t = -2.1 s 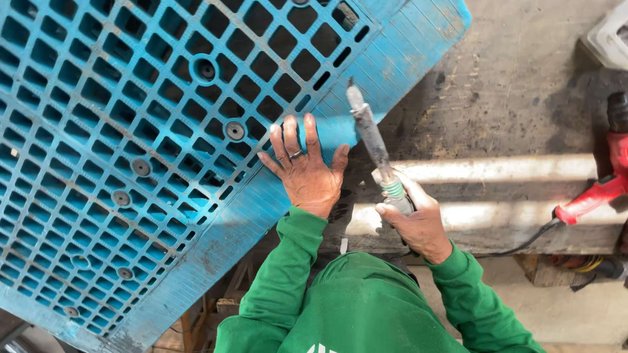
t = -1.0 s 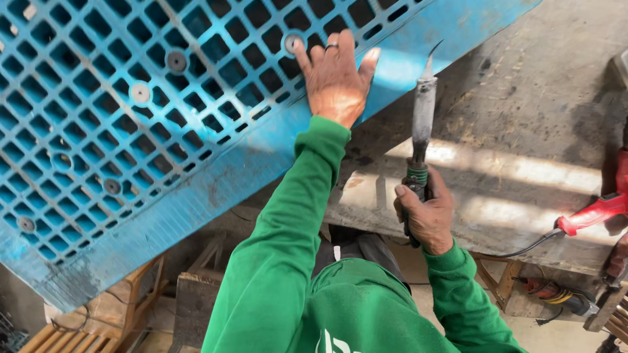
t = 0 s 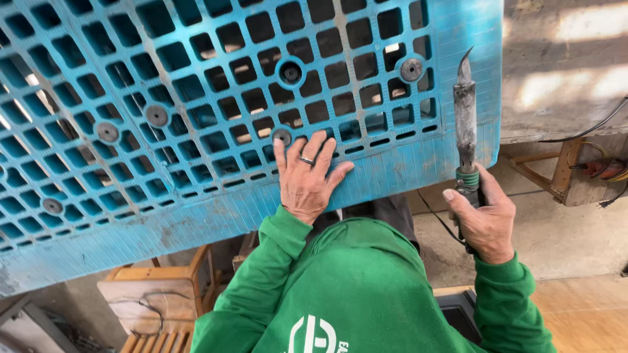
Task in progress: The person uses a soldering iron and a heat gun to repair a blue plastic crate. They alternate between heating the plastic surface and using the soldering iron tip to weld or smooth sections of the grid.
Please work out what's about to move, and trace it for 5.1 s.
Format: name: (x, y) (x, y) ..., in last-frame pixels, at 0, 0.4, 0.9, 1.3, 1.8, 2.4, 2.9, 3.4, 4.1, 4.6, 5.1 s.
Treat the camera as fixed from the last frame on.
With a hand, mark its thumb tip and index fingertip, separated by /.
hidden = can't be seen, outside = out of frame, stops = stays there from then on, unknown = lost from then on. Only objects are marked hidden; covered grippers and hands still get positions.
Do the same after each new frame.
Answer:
blue plastic grid crate: (216, 98) (264, 124) stops
soldering iron with green collar: (467, 157) (507, 141) (514, 107) (525, 93) (526, 90) (528, 87) (538, 85) (525, 86) (523, 91) (543, 85) (512, 143)
left hand: (348, 165)/(330, 141) (386, 101)/(370, 71) (378, 95)/(369, 72) (374, 96)/(371, 71) (371, 100)/(371, 74) (368, 101)/(368, 76) (369, 99)/(368, 73) (371, 97)/(372, 73) (369, 95)/(372, 69) (372, 93)/(370, 68) (371, 86)/(356, 63)
right hand: (449, 192)/(467, 163) (506, 181)/(521, 140) (552, 145)/(546, 94) (563, 126)/(553, 74) (566, 124)/(555, 69) (571, 122)/(558, 66) (584, 123)/(568, 65) (569, 120)/(555, 64) (564, 127)/(552, 74) (595, 120)/(581, 62) (567, 144)/(521, 161)

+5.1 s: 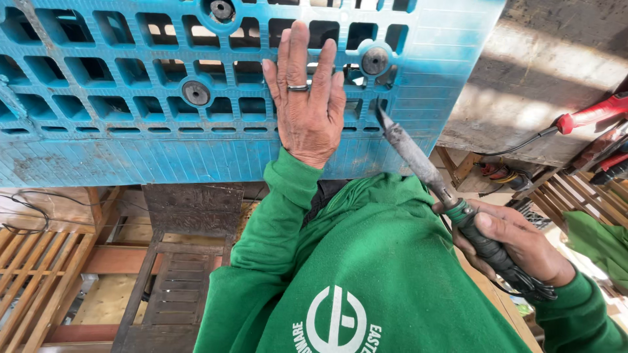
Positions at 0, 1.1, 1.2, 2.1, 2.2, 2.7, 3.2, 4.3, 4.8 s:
soldering iron with green collar: (444, 193) (476, 187) (472, 186) (458, 191) (461, 186) (467, 176) (484, 177) (497, 182) (509, 177)
left hand: (340, 78)/(332, 46) (341, 73)/(331, 38) (341, 72)/(332, 37) (339, 81)/(334, 47) (339, 81)/(334, 47) (338, 79)/(331, 49) (346, 152)/(352, 132) (353, 153)/(358, 136) (355, 153)/(358, 138)
right hand: (484, 217)/(443, 209) (519, 212)/(467, 209) (502, 220)/(465, 205) (464, 231)/(480, 187) (466, 227)/(482, 180) (476, 217)/(490, 169) (498, 222)/(509, 169) (508, 224)/(522, 173) (522, 221)/(536, 163)

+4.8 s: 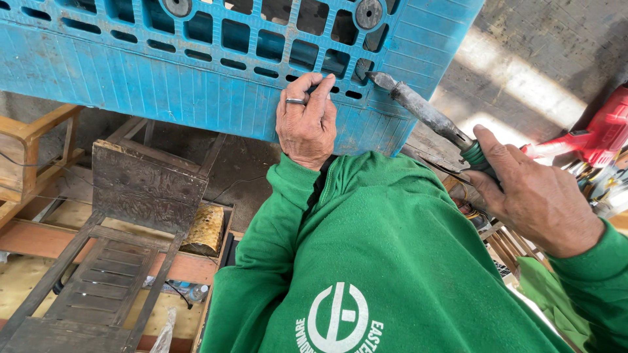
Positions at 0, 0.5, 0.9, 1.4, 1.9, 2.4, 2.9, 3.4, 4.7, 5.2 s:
soldering iron with green collar: (459, 139) (466, 137) (460, 135) (450, 157) (389, 180) (353, 168) (362, 127) (304, 120) (370, 128) (374, 136)
left hand: (326, 98)/(331, 76) (329, 95)/(334, 72) (327, 95)/(333, 72) (325, 96)/(332, 76) (328, 101)/(343, 81) (334, 110)/(339, 104) (317, 156)/(332, 113) (267, 156)/(280, 138) (373, 164)/(363, 174) (379, 168)/(372, 183)
right hand: (467, 181)/(483, 127) (478, 178)/(491, 124) (467, 178)/(484, 123) (456, 199)/(476, 149) (380, 227)/(411, 186) (345, 198)/(347, 176) (334, 150)/(330, 126) (416, 112)/(422, 96) (408, 90)/(416, 77) (411, 94)/(414, 80)

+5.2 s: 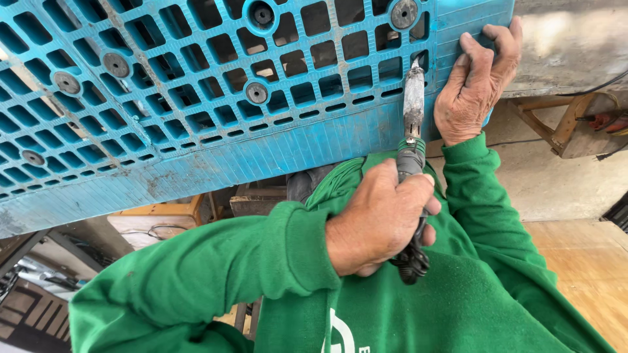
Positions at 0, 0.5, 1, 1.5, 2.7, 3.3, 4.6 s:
soldering iron with green collar: (412, 145) (406, 152) (407, 144) (401, 145) (389, 140) (393, 144) (378, 114)
left hand: (427, 179)/(429, 194) (419, 189)/(420, 205) (417, 179)/(419, 187) (407, 184)/(408, 189) (388, 181)/(389, 176) (392, 197)/(369, 180) (341, 152)/(355, 111)
right hand: (466, 55)/(461, 40) (478, 50)/(474, 38) (472, 55)/(468, 43) (473, 56)/(470, 42) (478, 51)/(475, 39) (471, 51)/(478, 33) (468, 57)/(470, 40)

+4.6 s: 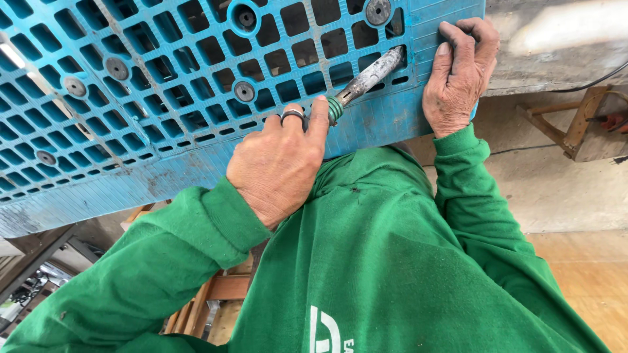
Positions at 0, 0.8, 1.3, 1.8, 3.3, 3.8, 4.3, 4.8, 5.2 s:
soldering iron with green collar: (339, 101) (349, 89) (343, 93) (339, 93) (320, 103) (440, 104) outside outside outside
left hand: (304, 141)/(314, 98) (316, 129)/(329, 82) (303, 133)/(318, 87) (304, 135)/(314, 87) (305, 152)/(293, 103) (426, 191)/(403, 118) (592, 230)/(608, 187) outside outside
right hand: (445, 46)/(444, 27) (447, 41)/(447, 21) (450, 41)/(449, 21) (462, 37)/(458, 17) (460, 33)/(459, 11) (440, 155)/(391, 118) (627, 222)/outside outside outside

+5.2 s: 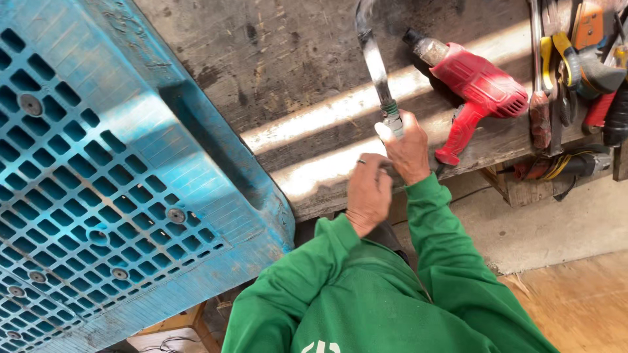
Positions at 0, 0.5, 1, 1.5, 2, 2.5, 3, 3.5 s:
blue plastic grid crate: (88, 196) (88, 196) (88, 196) (88, 196) (7, 342) (88, 310) (106, 318) (64, 336)
red heat gun: (473, 86) (352, 83) (210, 158) (142, 163) stops
left hand: (390, 173)/(390, 163) (379, 138)/(349, 112) (262, 188)/(230, 173) (131, 317)/(115, 311) (129, 306)/(118, 301) (129, 337)/(118, 342) outside outside
right hand: (379, 129)/(394, 116) (391, 127)/(398, 119) (318, 140)/(327, 133) (270, 130)/(278, 117) (224, 165)/(235, 159) (110, 273)/(124, 251) (168, 333)/(173, 311) outside/(117, 340)

